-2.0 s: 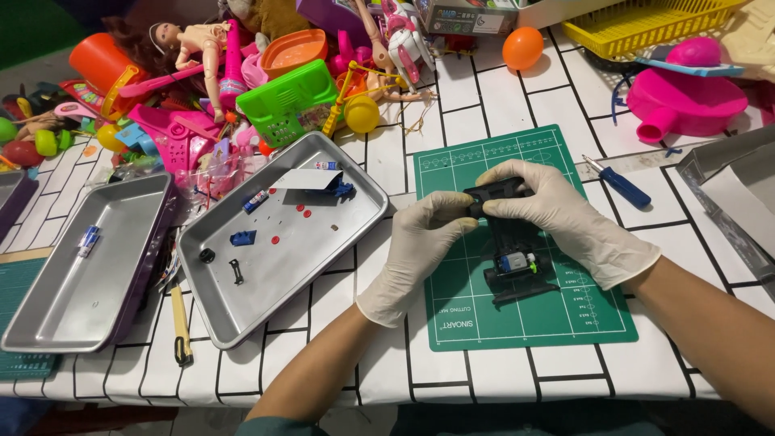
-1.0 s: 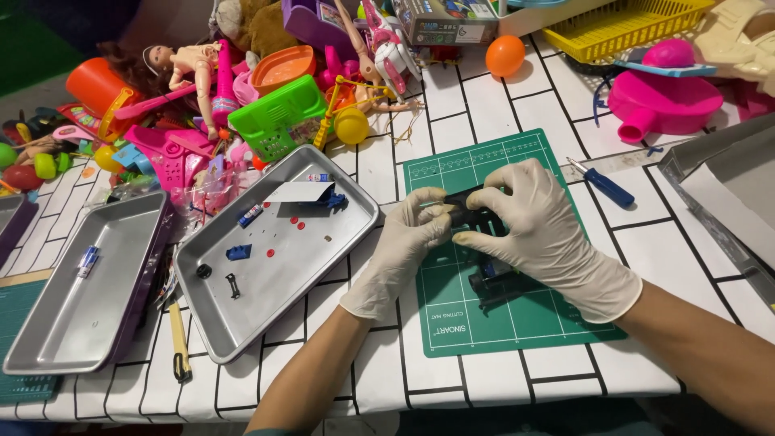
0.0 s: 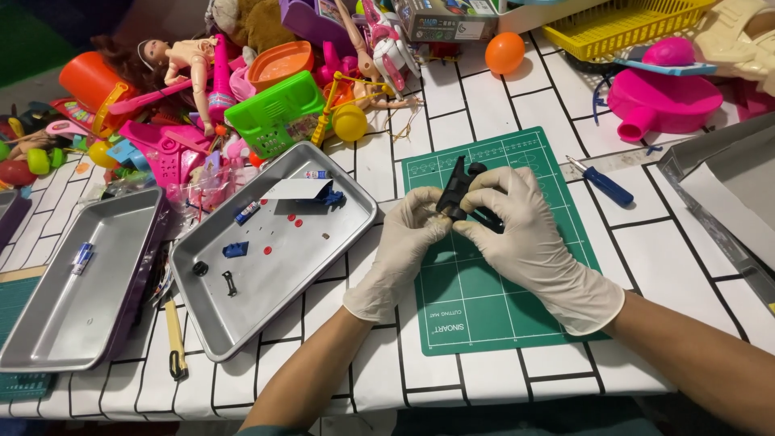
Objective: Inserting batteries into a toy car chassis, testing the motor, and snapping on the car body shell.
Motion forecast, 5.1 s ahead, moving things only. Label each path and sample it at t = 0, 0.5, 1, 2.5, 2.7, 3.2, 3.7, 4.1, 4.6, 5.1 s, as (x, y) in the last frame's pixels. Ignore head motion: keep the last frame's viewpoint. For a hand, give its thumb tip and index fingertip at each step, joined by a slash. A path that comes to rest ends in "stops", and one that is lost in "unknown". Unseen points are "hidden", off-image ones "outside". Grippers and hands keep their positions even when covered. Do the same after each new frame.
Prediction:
black toy car chassis: (466, 200) (466, 201) (465, 198) (478, 218) (478, 222) (474, 226) stops
left hand: (457, 219)/(446, 197) (462, 218)/(449, 195) (459, 211)/(445, 190) (438, 201)/(438, 195) (439, 199)/(440, 191) (474, 227)/(453, 185) (473, 230)/(455, 186) (475, 228)/(456, 185) (463, 224)/(432, 178) (463, 226)/(430, 180)
right hand: (455, 226)/(466, 214) (456, 224)/(465, 213) (455, 226)/(466, 209) (488, 173)/(482, 161) (481, 181)/(482, 172) (471, 208)/(481, 175) (465, 213)/(478, 175) (465, 205)/(478, 174) (473, 203)/(483, 167) (483, 198)/(488, 171)

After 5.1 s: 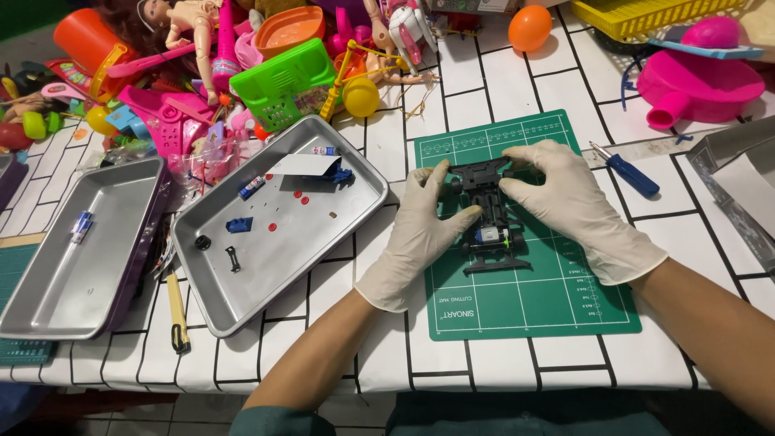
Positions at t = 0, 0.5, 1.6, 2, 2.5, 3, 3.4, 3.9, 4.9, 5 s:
blue and white AA battery: (323, 150) (323, 150) hidden hidden hidden (310, 183) (293, 202) hidden hidden hidden
white paper card: (303, 165) (303, 165) (275, 180) (277, 185) (328, 198) (327, 210) (316, 216) stops
left hand: (477, 210)/(443, 161) (430, 171)/(420, 158) (323, 153)/(328, 152) (323, 153)/(322, 162) (316, 179)/(327, 169) (322, 190)/(322, 180) (287, 199)/(297, 195) (230, 201)/(254, 183) (247, 210)/(267, 188) (243, 208)/(265, 192)
right hand: (499, 182)/(506, 153) (501, 182)/(507, 151) (502, 175)/(497, 147) (500, 177)/(496, 149) (501, 178)/(496, 153) (501, 179)/(496, 155) (499, 180)/(494, 157) (496, 183)/(490, 161) stops

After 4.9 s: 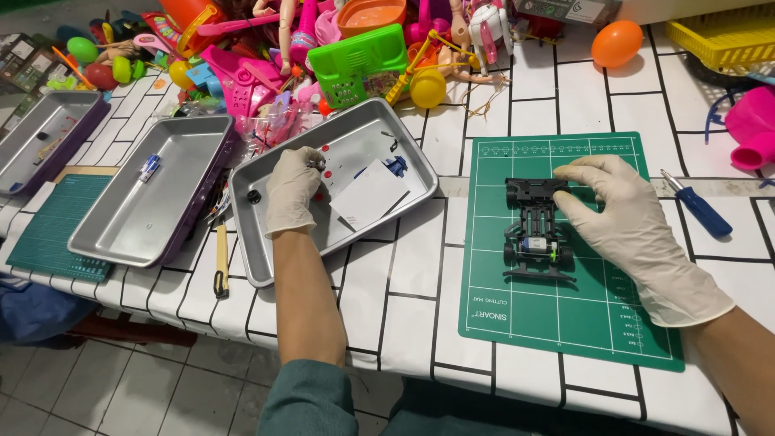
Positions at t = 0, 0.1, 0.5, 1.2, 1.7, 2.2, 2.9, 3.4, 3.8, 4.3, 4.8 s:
blue and white AA battery: hidden hidden hidden (294, 136) (338, 142) (365, 141) (529, 205) (581, 163) (551, 210) (544, 220) (543, 222)
left hand: (302, 180)/(323, 163) (299, 178)/(321, 166) (307, 176)/(324, 169) (304, 137)/(306, 124) (335, 137)/(331, 131) (363, 134)/(361, 132) (532, 197)/(522, 188) (506, 188)/(517, 180) (520, 289)/(539, 216) (524, 290)/(542, 230) (524, 291)/(536, 241)
right hand: (559, 196)/(555, 174) (559, 195)/(556, 173) (560, 193)/(556, 174) (569, 186)/(566, 164) (566, 188)/(563, 167) (566, 188)/(562, 167) (533, 231)/(537, 186) (584, 177)/(582, 151) (558, 228)/(547, 200) (551, 240)/(539, 205) (549, 241)/(537, 210)

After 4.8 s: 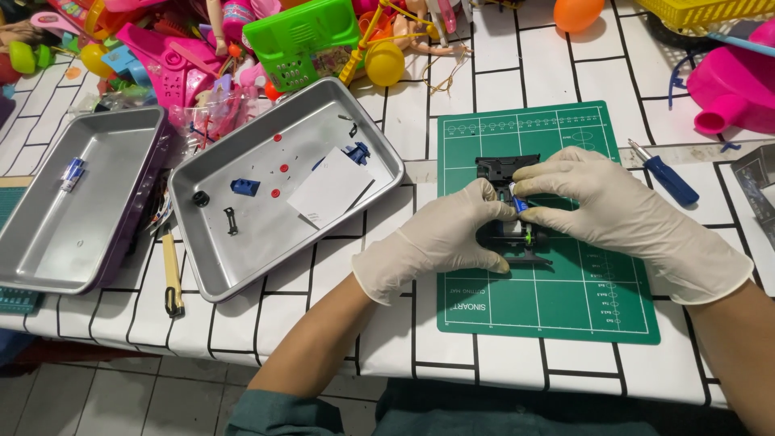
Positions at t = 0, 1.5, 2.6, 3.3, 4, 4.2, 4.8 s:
black toy car chassis: (511, 213) (509, 204) (506, 192) (503, 189) stops
blue and white AA battery: (519, 201) (515, 187) (512, 180) stops
left hand: (504, 275)/(513, 221) (503, 268)/(514, 212) (503, 254)/(515, 196) (506, 256)/(502, 187) (509, 259)/(507, 174) (509, 260)/(505, 186) (509, 258)/(506, 176)
right hand: (527, 221)/(512, 189) (520, 205)/(517, 187) (516, 195)/(518, 179) stops

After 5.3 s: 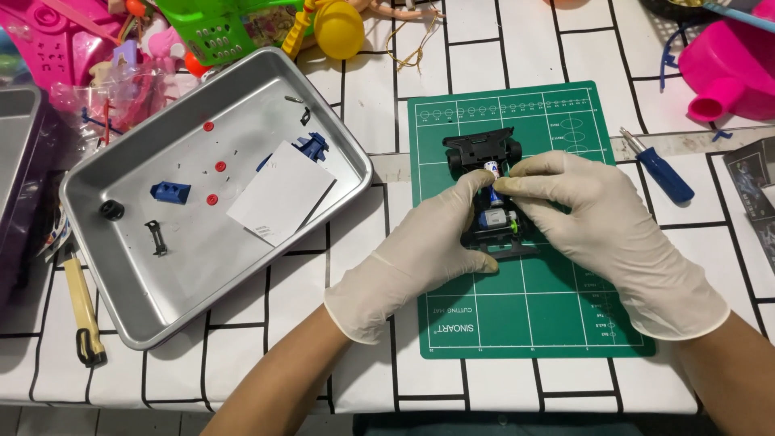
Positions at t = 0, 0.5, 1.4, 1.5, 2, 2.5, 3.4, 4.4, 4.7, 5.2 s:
blue and white AA battery: hidden hidden (453, 204) (461, 207) (489, 208) (535, 156) (491, 183) (483, 185) stops
left hand: (495, 275)/(494, 173) (499, 274)/(501, 172) (461, 160)/(468, 116) (467, 164)/(475, 122) (487, 174)/(492, 120) (477, 196)/(455, 135) (479, 252)/(459, 134) (479, 275)/(465, 158) stops
right hand: (517, 196)/(499, 182) (535, 197)/(500, 184) (537, 177)/(521, 165) (509, 195)/(509, 181) (495, 216)/(500, 194) (552, 150)/(547, 123) (495, 195)/(497, 176) (486, 203)/(493, 198) (487, 212)/(490, 202) (500, 209)/(486, 201)

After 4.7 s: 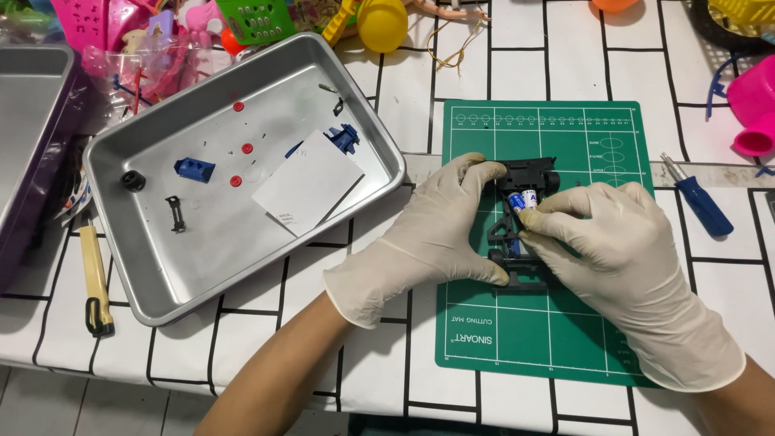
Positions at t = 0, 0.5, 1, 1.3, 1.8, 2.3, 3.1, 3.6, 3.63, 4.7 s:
black toy car chassis: (522, 225) (522, 223) (521, 223) (521, 222) (522, 224) (521, 225) (543, 228) (537, 218) (536, 218) (533, 224)
blue and white AA battery: (530, 202) (530, 202) (530, 202) (530, 202) (530, 202) (534, 208) (567, 218) (566, 215) (566, 215) (562, 221)
blue and white AA battery: (518, 205) (517, 204) (515, 205) (514, 207) (515, 207) (517, 207) (541, 210) (538, 207) (538, 207) (534, 213)
left hand: (504, 291)/(503, 169) (505, 289)/(498, 170) (504, 288)/(497, 171) (505, 288)/(496, 171) (504, 289)/(498, 171) (523, 201)/(488, 150) (570, 222)/(536, 152) (567, 221)/(534, 177) (567, 222)/(534, 177) (564, 225)/(532, 189)
right hand: (521, 227)/(525, 218) (531, 226)/(519, 216) (524, 224)/(513, 215) (526, 229)/(515, 218) (539, 228)/(520, 220) (567, 248)/(523, 224) (602, 263)/(537, 235) (593, 261)/(541, 237) (593, 260)/(541, 237) (588, 263)/(537, 242)

